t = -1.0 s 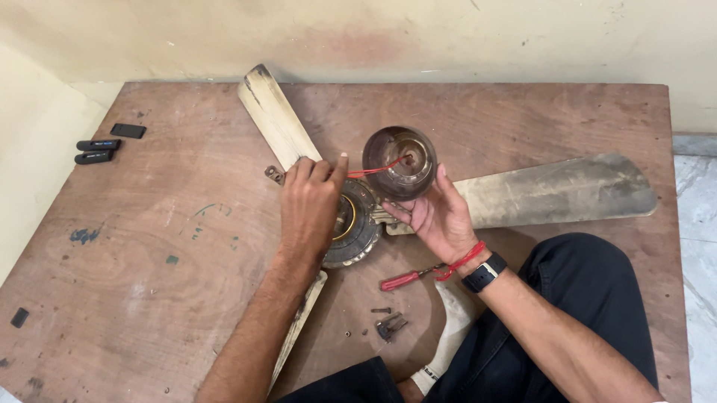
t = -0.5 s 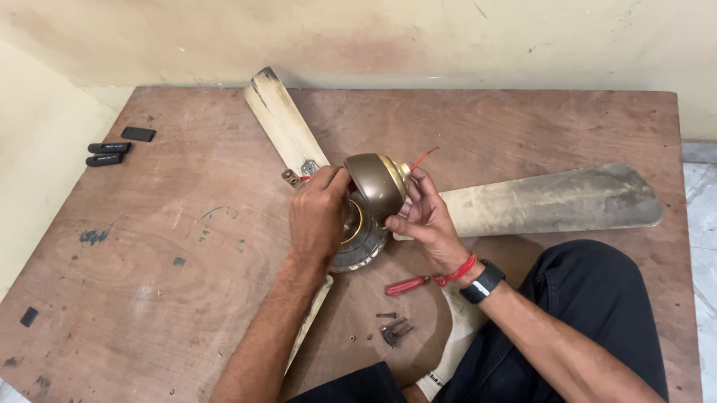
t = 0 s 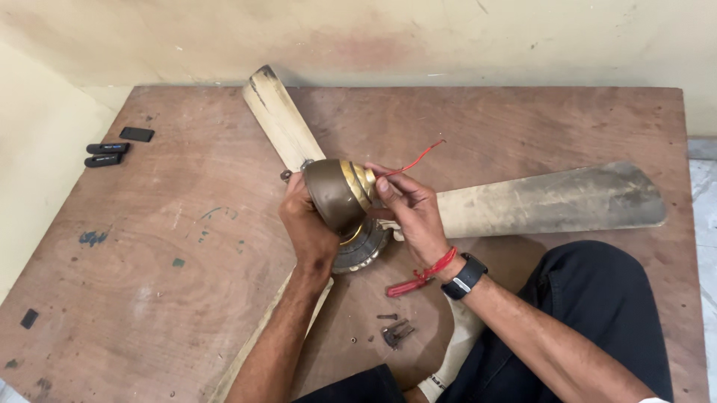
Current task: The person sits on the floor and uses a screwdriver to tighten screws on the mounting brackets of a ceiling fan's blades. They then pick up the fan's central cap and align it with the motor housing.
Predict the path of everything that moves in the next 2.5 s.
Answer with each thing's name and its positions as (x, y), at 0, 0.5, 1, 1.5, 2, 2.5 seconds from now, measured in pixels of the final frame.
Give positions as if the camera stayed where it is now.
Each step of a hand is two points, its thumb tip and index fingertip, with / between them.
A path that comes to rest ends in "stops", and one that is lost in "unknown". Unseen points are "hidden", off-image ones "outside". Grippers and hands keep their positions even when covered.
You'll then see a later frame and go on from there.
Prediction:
brown and gold fan canopy cap: (338, 194) (321, 191) (290, 188) (304, 180) (304, 182) (299, 184)
red electrical wire: (401, 169) (399, 171) (379, 185) (378, 198) stops
left hand: (343, 194)/(343, 179) (314, 209)/(301, 192) (257, 193)/(261, 181) (265, 181)/(269, 165) (331, 206)/(274, 159) (326, 203)/(276, 162)
right hand: (382, 184)/(367, 171) (370, 178)/(362, 170) (371, 189)/(363, 179) (362, 206)/(353, 195) stops

